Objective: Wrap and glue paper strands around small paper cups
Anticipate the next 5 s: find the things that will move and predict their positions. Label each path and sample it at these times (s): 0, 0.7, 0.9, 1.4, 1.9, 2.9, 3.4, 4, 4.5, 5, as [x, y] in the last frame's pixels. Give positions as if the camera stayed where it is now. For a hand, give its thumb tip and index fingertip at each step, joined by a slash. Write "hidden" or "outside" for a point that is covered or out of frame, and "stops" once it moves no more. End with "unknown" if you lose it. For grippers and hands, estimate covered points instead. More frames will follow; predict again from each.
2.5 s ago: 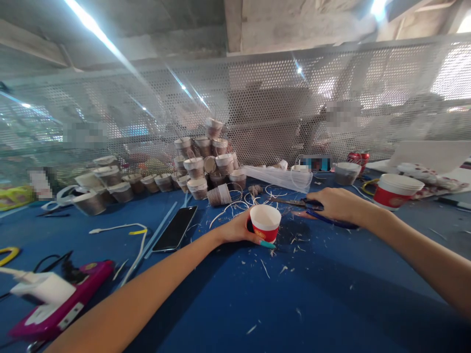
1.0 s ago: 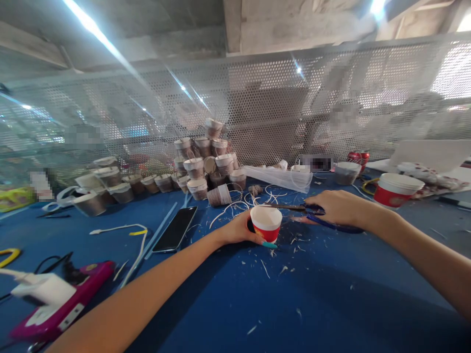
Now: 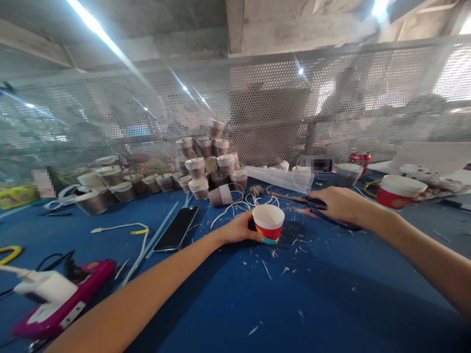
blue-handled scissors: [311, 204] [307, 213] stops
right hand: [305, 210]/[312, 208] [303, 219]/[309, 215] [302, 219]/[310, 214] [303, 217]/[307, 208] [300, 217]/[309, 214] [307, 218]/[313, 215] [304, 220]/[312, 217] [308, 218]/[311, 212] [307, 217]/[310, 213] [303, 218]/[311, 215]

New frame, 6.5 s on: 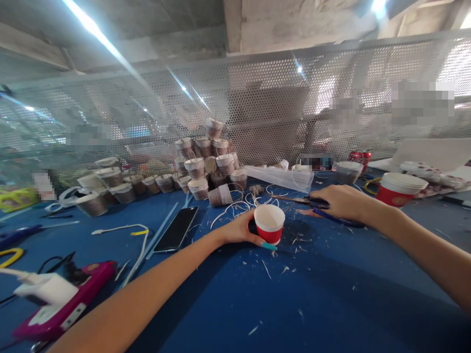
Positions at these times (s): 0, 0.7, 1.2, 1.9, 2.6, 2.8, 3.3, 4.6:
red and white paper cup: [269, 225] [270, 225] [262, 215] [252, 208] [241, 180] [247, 219] [224, 234] [259, 221]
blue-handled scissors: [311, 204] [308, 211] [307, 200] [296, 208] [295, 206] [299, 214] stops
ball of brown twine: [255, 190] [255, 190] [255, 190] [255, 190] [255, 190] [255, 190] [252, 188] [264, 130]
left hand: [266, 247]/[274, 214] [267, 241]/[275, 220] [261, 222]/[264, 207] [256, 214]/[258, 201] [236, 184]/[239, 175] [240, 220]/[251, 195] [229, 236]/[235, 219] [274, 179]/[275, 179]
right hand: [307, 211]/[315, 208] [304, 216]/[313, 216] [299, 203]/[310, 204] [297, 213]/[307, 208] [298, 202]/[298, 199] [293, 200]/[290, 200] [259, 196]/[249, 189] [266, 125]/[262, 124]

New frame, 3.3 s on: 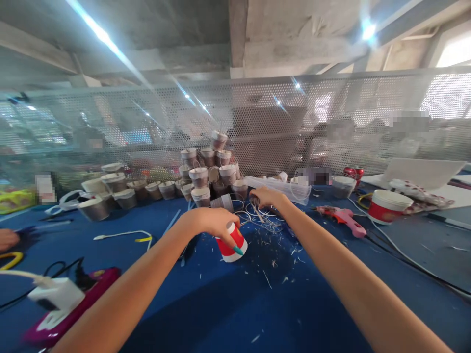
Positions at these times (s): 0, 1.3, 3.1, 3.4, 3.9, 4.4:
red and white paper cup: [232, 243] [265, 233] stops
ball of brown twine: [255, 199] [270, 151] hidden hidden [293, 206] [293, 206]
left hand: [235, 245]/[240, 229] [277, 193]/[278, 193] [230, 204]/[225, 205] [249, 194]/[241, 196] [250, 180]/[246, 181] [248, 210]/[244, 210]
right hand: [261, 207]/[251, 200] [271, 145]/[267, 144] unknown

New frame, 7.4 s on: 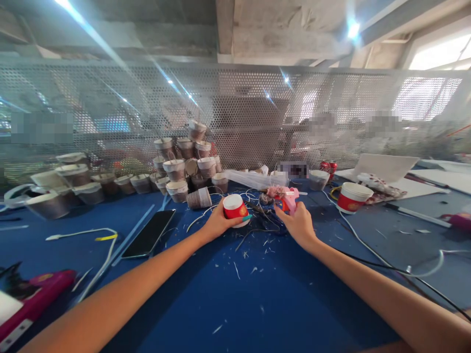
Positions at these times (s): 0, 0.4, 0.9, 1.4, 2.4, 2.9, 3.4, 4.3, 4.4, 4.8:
red and white paper cup: [235, 210] [238, 221] [238, 222] [231, 219] [237, 223] stops
pink hot glue gun: [286, 196] [280, 200] [274, 203] stops
left hand: [244, 220]/[237, 199] [246, 229]/[240, 212] [246, 229]/[239, 211] [238, 217]/[234, 208] [244, 228]/[237, 210] [244, 229]/[237, 204] [245, 228]/[238, 207] stops
right hand: [277, 206]/[292, 210] [276, 210]/[290, 214] [273, 213]/[286, 215] [268, 216]/[283, 217] stops

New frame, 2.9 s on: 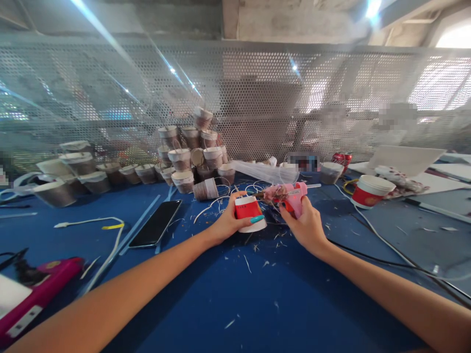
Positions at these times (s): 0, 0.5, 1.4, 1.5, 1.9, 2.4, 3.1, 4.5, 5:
right hand: [282, 207]/[297, 210] [282, 207]/[297, 211] [280, 208]/[295, 211] [281, 206]/[296, 211] [279, 209]/[296, 211] [283, 205]/[291, 200] [285, 207]/[293, 208] stops

